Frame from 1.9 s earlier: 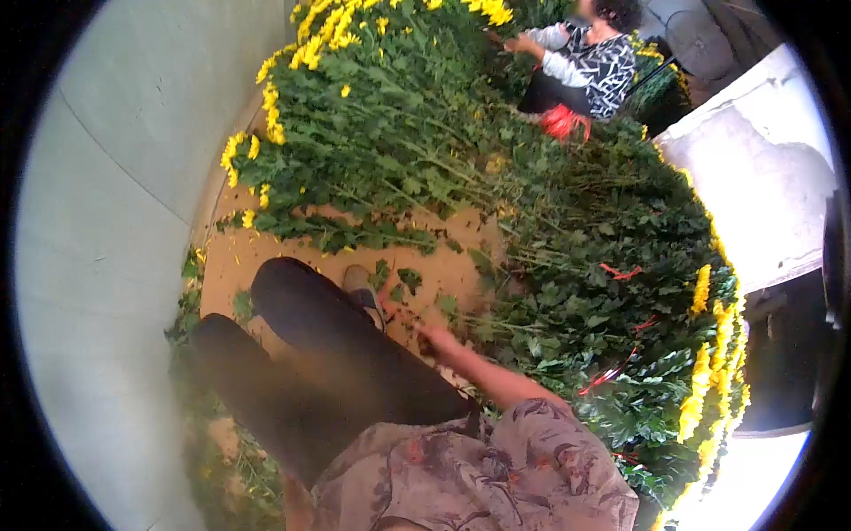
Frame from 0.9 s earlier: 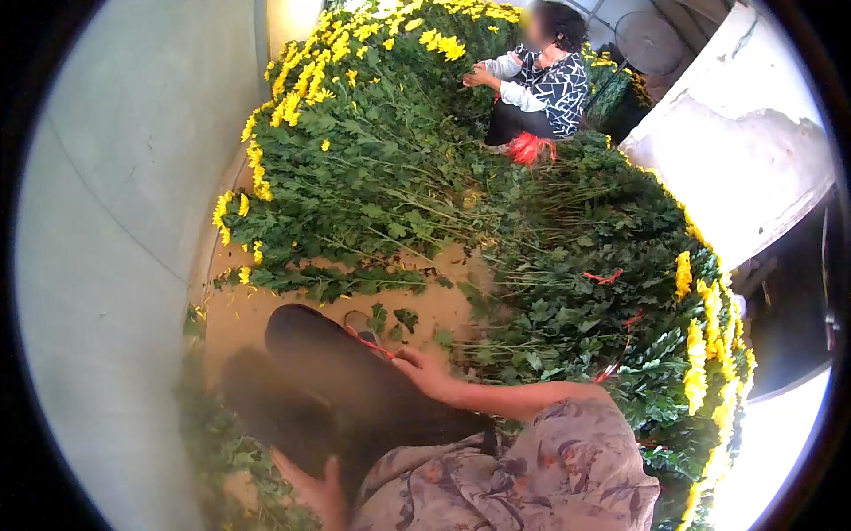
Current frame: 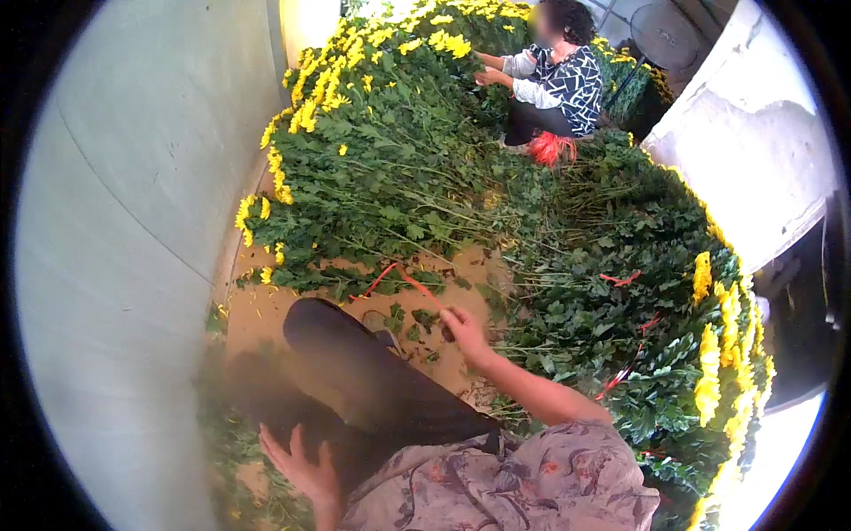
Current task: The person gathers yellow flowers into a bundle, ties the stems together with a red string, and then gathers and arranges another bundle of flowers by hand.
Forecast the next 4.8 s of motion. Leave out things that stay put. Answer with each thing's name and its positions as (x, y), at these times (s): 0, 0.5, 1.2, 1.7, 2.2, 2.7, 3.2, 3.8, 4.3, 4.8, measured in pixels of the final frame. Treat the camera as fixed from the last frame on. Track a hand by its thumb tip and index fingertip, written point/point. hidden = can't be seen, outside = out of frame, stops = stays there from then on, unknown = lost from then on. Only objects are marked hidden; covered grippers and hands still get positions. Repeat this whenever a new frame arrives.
red string: (398, 267) (427, 342) (417, 324) (410, 312) (409, 311) (401, 307) hidden hidden (389, 309) (389, 309)
bunch of yellow chrysanthemums: (346, 280) (346, 280) (346, 280) (346, 280) (346, 280) (346, 280) (346, 280) (311, 325) (311, 323) (312, 315)
left hand: (322, 451)/(300, 431) (317, 459)/(292, 442) (311, 458)/(287, 444) (307, 469)/(283, 456) (326, 475)/(301, 461) (315, 457)/(288, 444) (204, 393)/(202, 390) (284, 296)/(294, 299) stops
right hand: (434, 330)/(429, 326) (444, 358)/(440, 365) (450, 334)/(451, 331) (444, 333)/(446, 331) (448, 345)/(448, 332) (416, 326)/(412, 313) (379, 304)/(373, 290) (346, 314)/(331, 302) (350, 249)/(350, 231) (337, 214)/(333, 191)

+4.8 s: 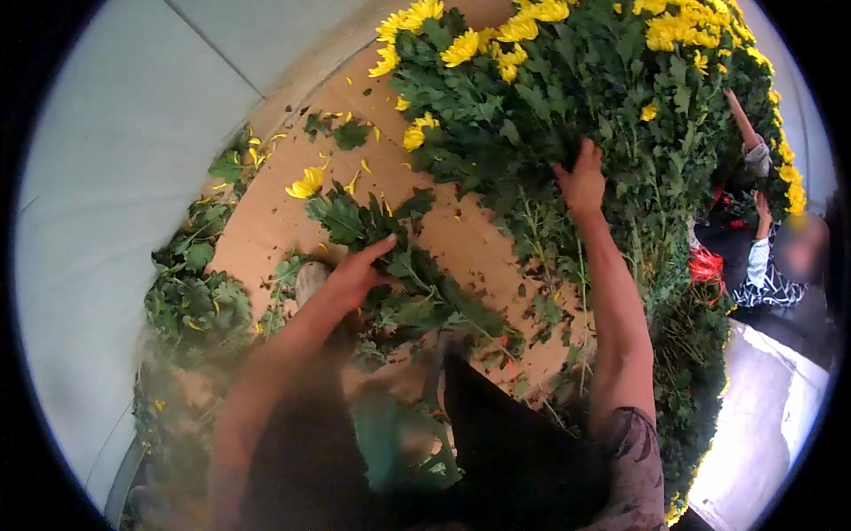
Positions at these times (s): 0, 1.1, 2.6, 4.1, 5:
bunch of yellow chrysanthemums: (399, 263) (343, 284) (365, 238) (362, 252) (371, 259)
left hand: (390, 240)/(398, 236) (320, 248)/(331, 246) (331, 235)/(347, 230) (364, 268)/(371, 249) (339, 264)/(346, 252)
right hand: (554, 168)/(582, 138) (437, 237)/(433, 197) (427, 281)/(433, 261) (488, 223)/(501, 192) (436, 257)/(440, 240)

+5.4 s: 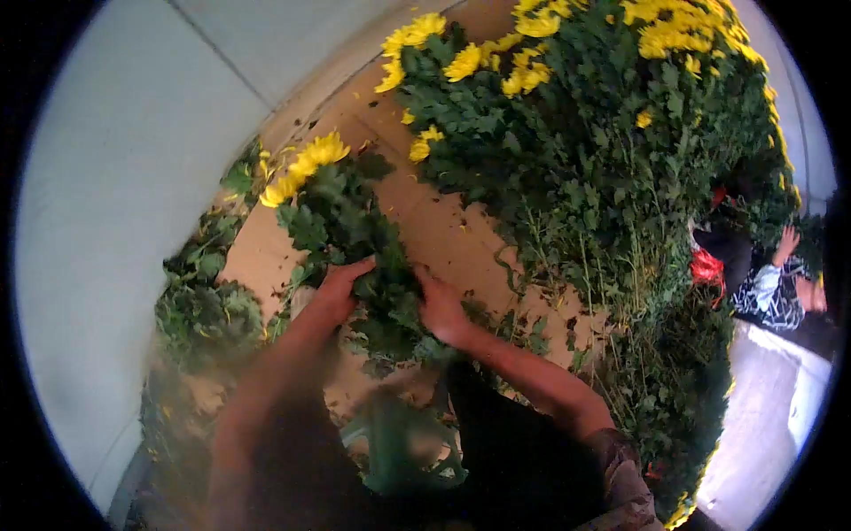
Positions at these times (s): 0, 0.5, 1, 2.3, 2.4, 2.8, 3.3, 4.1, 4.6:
bunch of yellow chrysanthemums: (366, 252) (366, 278) (369, 280) (362, 289) (361, 291) (357, 288) (349, 282) (354, 271) (346, 288)
left hand: (376, 273)/(386, 260) (359, 279)/(363, 261) (348, 268)/(357, 259) (343, 269)/(350, 263) (350, 278)/(350, 266) (336, 269)/(344, 262) (343, 285)/(345, 271) (332, 283)/(331, 265) (335, 284)/(336, 266)
right hand: (418, 296)/(416, 264) (527, 199)/(547, 172) (517, 209)/(539, 161) (503, 275)/(529, 234) (503, 277)/(527, 239) (498, 291)/(520, 245) (453, 286)/(460, 257) (469, 267)/(472, 241) (449, 262)/(457, 224)

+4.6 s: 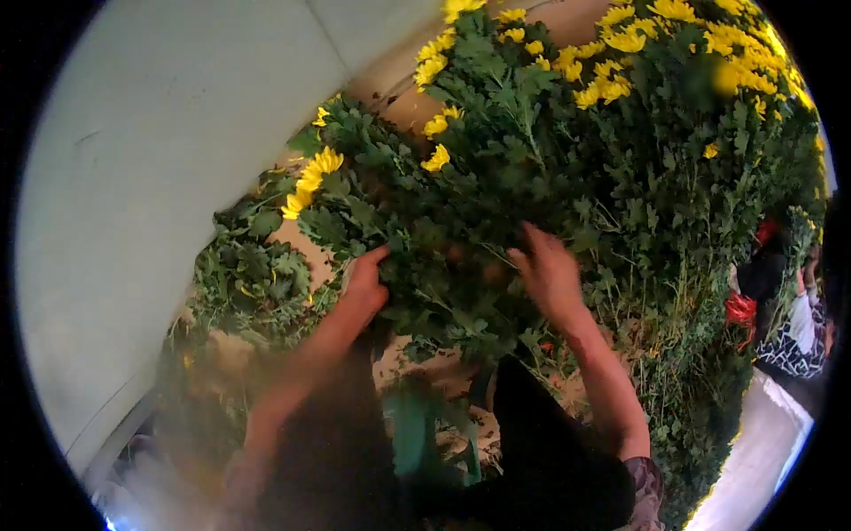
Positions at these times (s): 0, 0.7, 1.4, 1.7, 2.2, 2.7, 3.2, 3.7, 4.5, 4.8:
bunch of yellow chrysanthemums: (406, 265) (391, 269) (383, 265) (380, 266) (395, 271) (386, 252) (389, 275) (385, 278) (378, 264) (372, 271)
leafy stem without a bloom: hidden hidden hidden (588, 221) (761, 375) (208, 243) hidden hidden hidden hidden
left hand: (396, 259)/(398, 242) (368, 242)/(381, 237) (364, 245)/(372, 239) (354, 242)/(366, 239) (369, 246)/(383, 244) (384, 259)/(391, 250) (382, 270)/(384, 254) (365, 265)/(375, 256) (367, 251)/(378, 246) (355, 258)/(365, 253)
right hand: (516, 256)/(529, 220) (554, 260)/(575, 226) (609, 245)/(618, 212) (602, 241)/(608, 224) (772, 350)/(774, 314) (442, 259)/(447, 224) (528, 198)/(554, 165) (564, 215)/(582, 182) (498, 280)/(503, 247) (504, 256)/(506, 228)

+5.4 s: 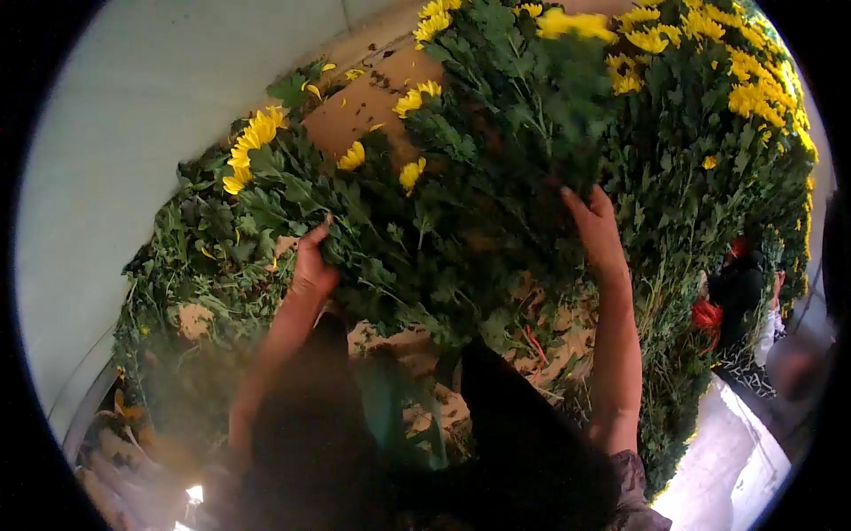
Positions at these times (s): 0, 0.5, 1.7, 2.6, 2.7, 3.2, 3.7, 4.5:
bunch of yellow chrysanthemums: (352, 232) (352, 234) (347, 209) (383, 199) (372, 206) (326, 251) (375, 216) (374, 219)
left hand: (326, 224)/(337, 211) (324, 225)/(334, 214) (357, 236)/(365, 210) (392, 224)/(398, 206) (380, 245)/(385, 224) (314, 252)/(339, 233) (358, 205)/(369, 200) (352, 217)/(364, 202)
right hand: (564, 192)/(564, 184) (499, 230)/(501, 205) (396, 229)/(396, 198) (425, 196)/(426, 174) (402, 216)/(406, 180) (446, 232)/(457, 211) (515, 200)/(528, 174) (491, 219)/(497, 188)

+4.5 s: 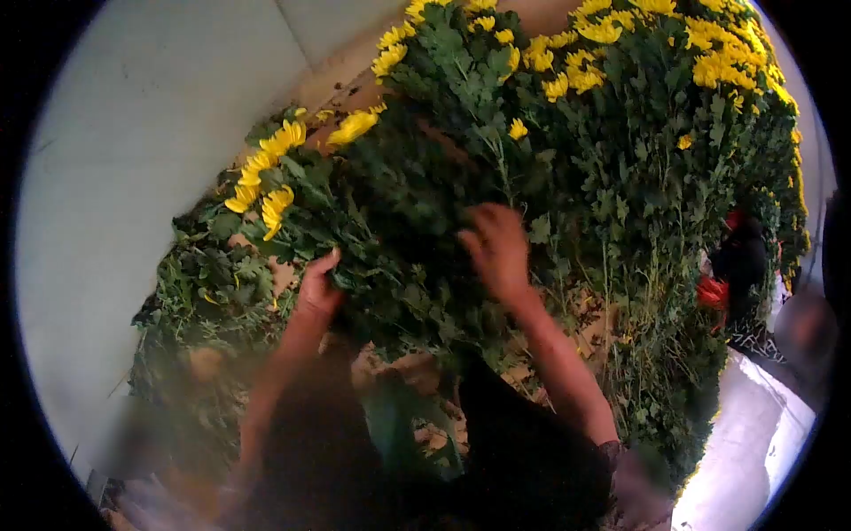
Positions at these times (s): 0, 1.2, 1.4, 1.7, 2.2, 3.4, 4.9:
bunch of yellow chrysanthemums: (359, 252) (355, 251) (360, 243) (364, 238) (364, 237) (329, 272) (334, 263)
small handful of yellow flower stems: hidden hidden hidden hidden hidden (477, 139) (497, 133)
left hand: (338, 254)/(349, 237) (342, 242)/(350, 233) (352, 233)/(360, 222) (354, 233)/(362, 222) (376, 257)/(382, 237) (299, 264)/(311, 249) (305, 261)/(315, 244)
right hand: (469, 238)/(470, 207) (537, 214)/(551, 193) (503, 215)/(511, 185) (508, 213)/(526, 180) (390, 263)/(379, 219) (459, 294)/(446, 266) (542, 244)/(555, 225)

